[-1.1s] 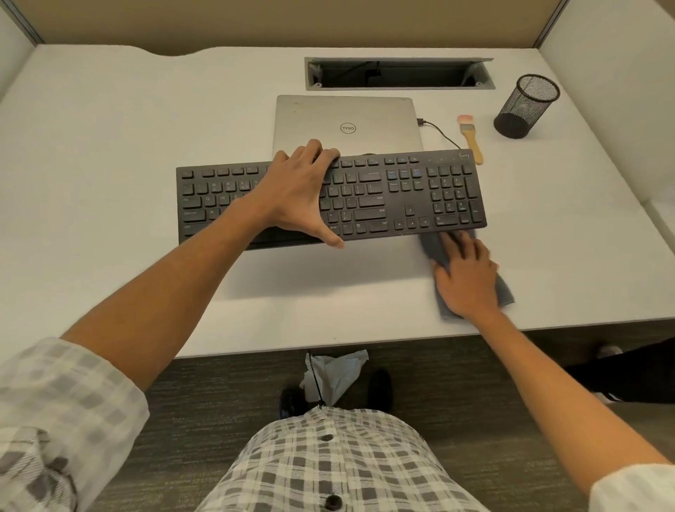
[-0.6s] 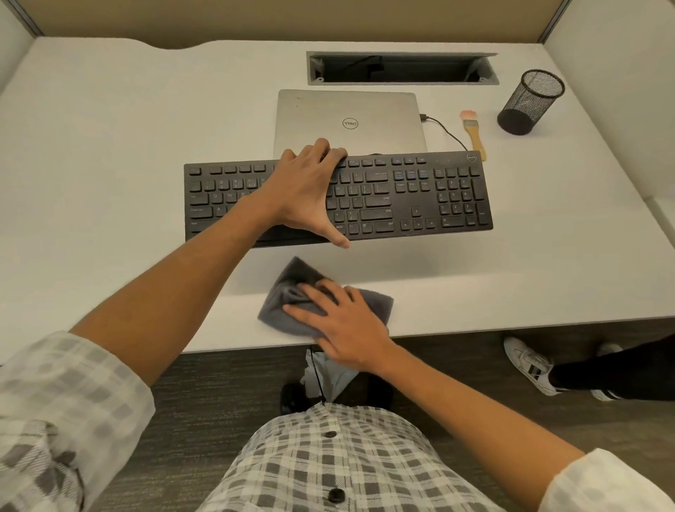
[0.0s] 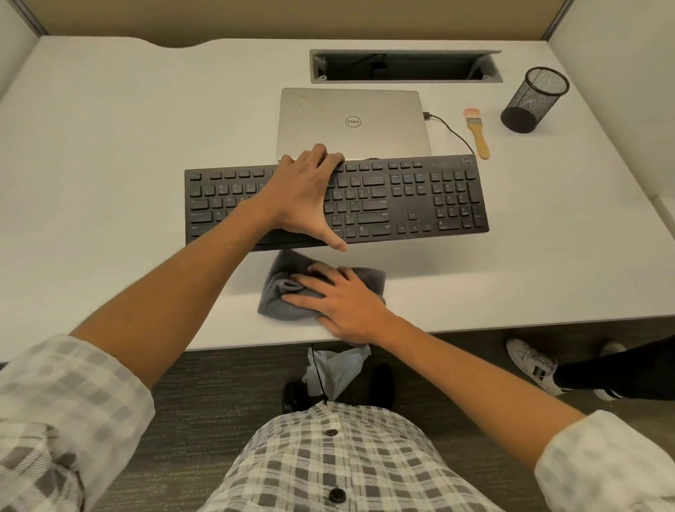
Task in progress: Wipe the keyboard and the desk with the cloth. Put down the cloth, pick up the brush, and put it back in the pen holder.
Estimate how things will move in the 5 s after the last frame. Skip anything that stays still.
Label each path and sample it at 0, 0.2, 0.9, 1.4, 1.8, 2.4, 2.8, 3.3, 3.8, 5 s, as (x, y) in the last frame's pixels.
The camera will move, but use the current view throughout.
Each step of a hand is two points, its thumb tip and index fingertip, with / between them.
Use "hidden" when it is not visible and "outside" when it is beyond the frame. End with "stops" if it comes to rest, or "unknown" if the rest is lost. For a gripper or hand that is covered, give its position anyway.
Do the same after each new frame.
black keyboard: (336, 202) (336, 207) (342, 237) (347, 240) stops
gray cloth: (319, 289) (326, 312) (452, 305) (479, 256) (542, 187) (536, 188) (534, 178) (531, 185) (539, 184) (539, 184)
wooden-handled brush: (477, 132) (477, 132) (477, 132) (477, 132) (477, 132) (477, 132) (477, 132) (477, 132) (478, 131) (553, 90)
left hand: (346, 252)/(336, 164) (349, 256)/(339, 172) (357, 274)/(343, 203) (394, 239)/(376, 181) (409, 221)/(391, 198) (415, 198)/(389, 185) (409, 195)/(388, 188) (395, 185)/(383, 179) (409, 181)/(399, 177) (417, 181)/(406, 178)
right hand: (313, 315)/(287, 292) (322, 341)/(294, 318) (459, 289)/(447, 283) (487, 239)/(467, 234) (524, 175)/(533, 158) (529, 174)/(541, 161) (528, 155)/(531, 139) (504, 158)/(518, 151) (483, 143)/(494, 148) (578, 77)/(593, 76)

